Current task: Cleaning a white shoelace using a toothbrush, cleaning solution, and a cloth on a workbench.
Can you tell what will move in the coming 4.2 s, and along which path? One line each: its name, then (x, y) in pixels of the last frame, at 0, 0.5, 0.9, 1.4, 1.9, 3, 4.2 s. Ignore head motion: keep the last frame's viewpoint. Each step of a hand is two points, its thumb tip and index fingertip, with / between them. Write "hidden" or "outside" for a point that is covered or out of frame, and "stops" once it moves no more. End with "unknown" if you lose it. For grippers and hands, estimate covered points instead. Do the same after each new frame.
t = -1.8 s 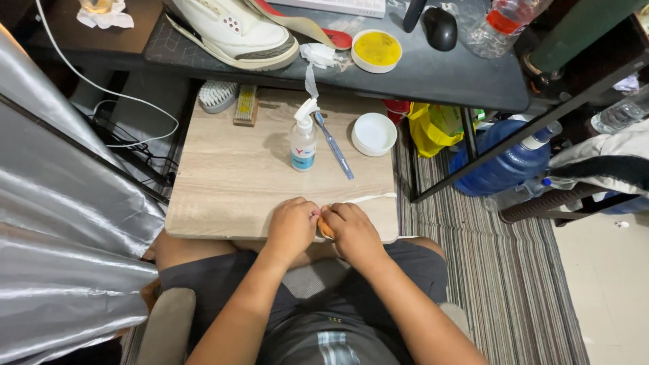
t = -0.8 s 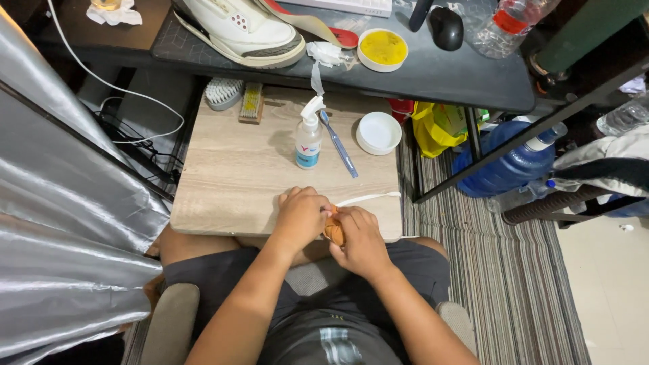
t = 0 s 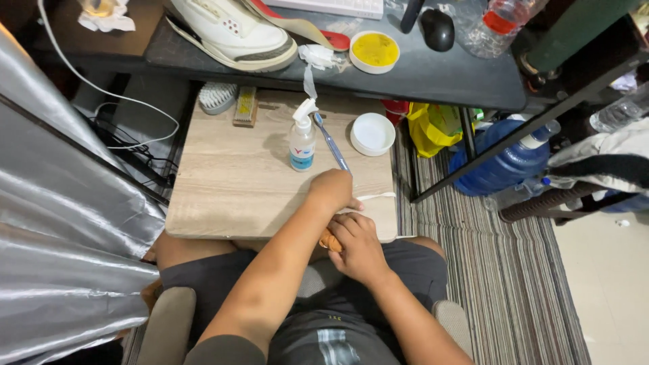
orange cloth: (331, 241) (332, 246) (359, 212) (349, 218) (340, 238) (354, 214) (360, 218)
white shoelace: (367, 197) (361, 197) (370, 197) (374, 197) (367, 198) (388, 197) (386, 198)
left hand: (360, 204)/(343, 194) (374, 196)/(358, 182) (374, 195)/(362, 176) (373, 196)/(366, 186) stops
right hand: (328, 247)/(327, 225) (326, 247)/(328, 233) (364, 219)/(363, 203) (356, 215)/(356, 208) (332, 236)/(338, 233) (358, 211)/(357, 200) (363, 223)/(363, 201)

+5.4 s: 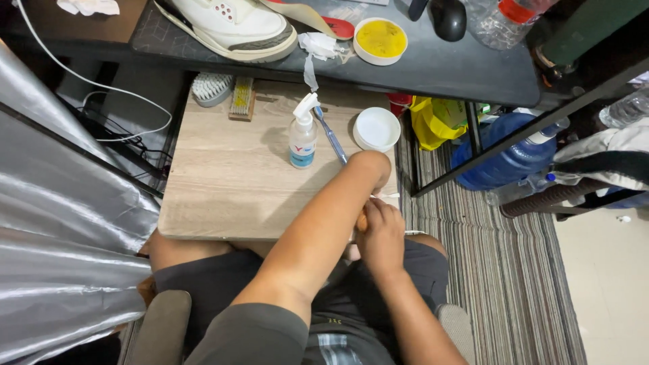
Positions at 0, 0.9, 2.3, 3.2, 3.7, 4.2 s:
orange cloth: (362, 221) (321, 260) (362, 239) (356, 258) (354, 242) (351, 248)
white shoelace: (383, 196) (362, 197) stops
left hand: (375, 197)/(372, 187) (375, 198)/(369, 189) (359, 248)/(355, 216) (341, 238)/(342, 235) (335, 244)/(340, 235) (350, 251)/(345, 253)
right hand: (361, 225)/(365, 203) (321, 259)/(310, 255) (375, 233)/(372, 222) (361, 244)/(363, 248) (363, 240)/(378, 240) (340, 277)/(355, 240)

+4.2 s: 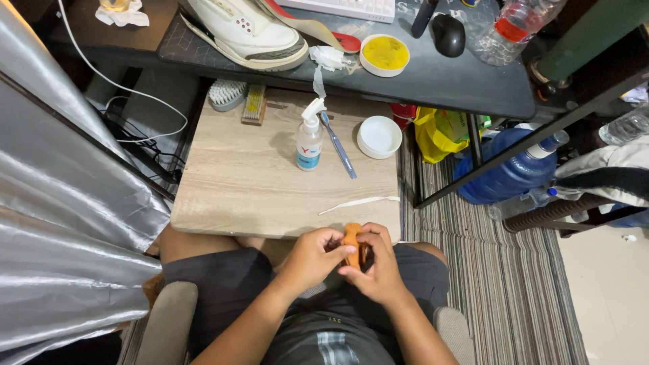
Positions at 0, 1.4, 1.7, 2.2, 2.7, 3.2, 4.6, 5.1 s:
orange cloth: (353, 245) (336, 208) (338, 207) (379, 196) (332, 207) (335, 209) (342, 218) (346, 231)
white shoelace: (361, 201) (382, 198) (382, 197) (355, 203) (381, 199) (379, 198) (389, 200) (385, 200)
left hand: (352, 248)/(347, 251) (331, 208)/(322, 214) (333, 208)/(323, 211) (325, 210)/(322, 209) (325, 216)/(320, 226) (317, 211)/(326, 211) (346, 223)/(339, 213) (337, 216)/(340, 215)
right hand: (341, 272)/(357, 239) (335, 214)/(334, 206) (339, 215)/(338, 206) (380, 201)/(382, 196) (332, 214)/(331, 208) (327, 212)/(331, 206) (342, 203)/(341, 204) (345, 205)/(342, 206)

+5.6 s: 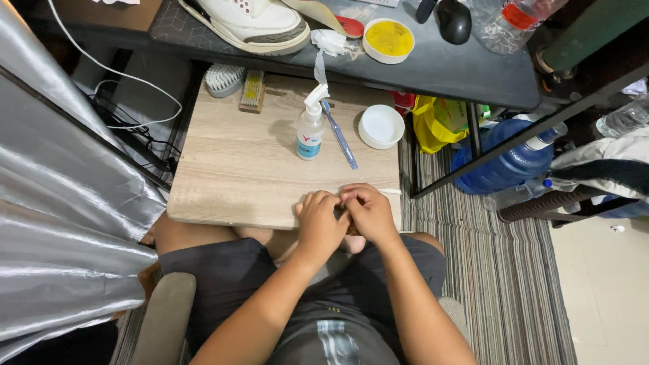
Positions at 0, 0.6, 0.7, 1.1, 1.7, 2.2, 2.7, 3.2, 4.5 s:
orange cloth: (350, 225) (349, 222) (349, 221) (346, 223) (347, 209) (337, 206) (342, 199) (339, 202) (339, 204)
left hand: (346, 213)/(340, 205) (342, 206)/(341, 206) (341, 206)/(340, 206) (340, 206)/(338, 204) (340, 209)/(338, 204) (331, 211)/(333, 206) (332, 213)/(331, 210) (336, 212)/(336, 206) (334, 211)/(329, 197)
right hand: (346, 197)/(342, 199) (348, 196)/(341, 200) (348, 196)/(340, 200) (343, 203)/(341, 201) (341, 225)/(349, 198) (341, 214)/(334, 208) (329, 210)/(331, 201) (336, 211)/(334, 204) (340, 210)/(336, 200)

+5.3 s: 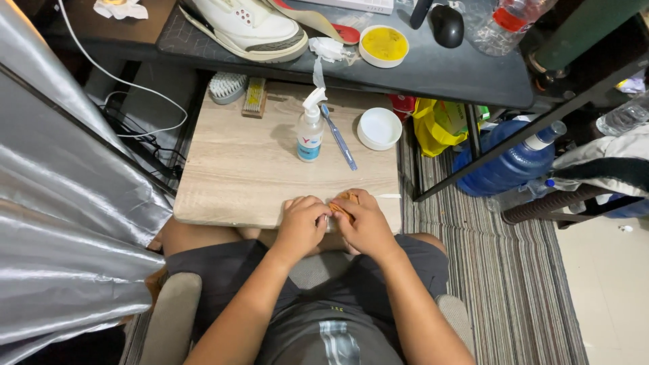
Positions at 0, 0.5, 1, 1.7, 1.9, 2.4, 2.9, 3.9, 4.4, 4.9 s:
orange cloth: (341, 209) (342, 212) (340, 209) (326, 216) (326, 216) (326, 217) (334, 213) (339, 208) (359, 204) (334, 210)
white shoelace: (383, 196) (382, 196) (382, 196) (373, 202) (374, 202) (375, 202) (385, 207) (329, 212) (342, 208) (384, 205)
left hand: (325, 218)/(330, 217) (327, 221)/(329, 223) (326, 215)/(328, 213) (316, 211)/(314, 214) (315, 211)/(310, 208) (313, 212)/(312, 205) (313, 208)/(314, 202) stops
right hand: (334, 214)/(332, 202) (334, 217)/(334, 205) (330, 211)/(336, 202) (323, 221)/(320, 211) (324, 222)/(320, 211) (324, 223)/(322, 213) (335, 222)/(332, 209) (342, 221)/(337, 208) (362, 216)/(359, 207) (336, 222)/(332, 211)

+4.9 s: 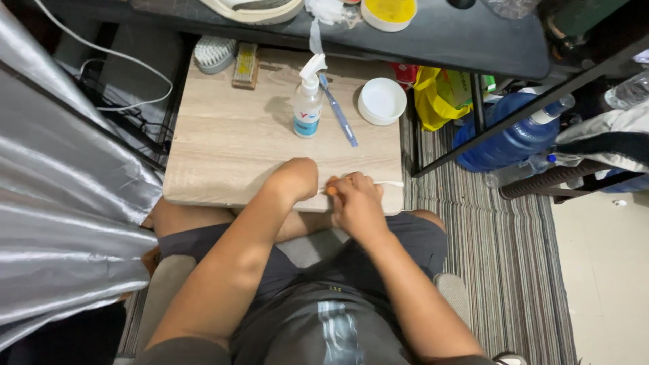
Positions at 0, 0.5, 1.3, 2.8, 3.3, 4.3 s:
orange cloth: (333, 189) (378, 181) (347, 189) (349, 187) (372, 180) (343, 202)
white shoelace: (385, 182) (352, 186) (331, 190) (333, 189) (346, 185) (321, 193)
right hand: (334, 201)/(330, 190) (381, 194)/(377, 182) (350, 198)/(345, 190) (353, 194)/(349, 190) (377, 191)/(373, 181) (344, 198)/(347, 173)

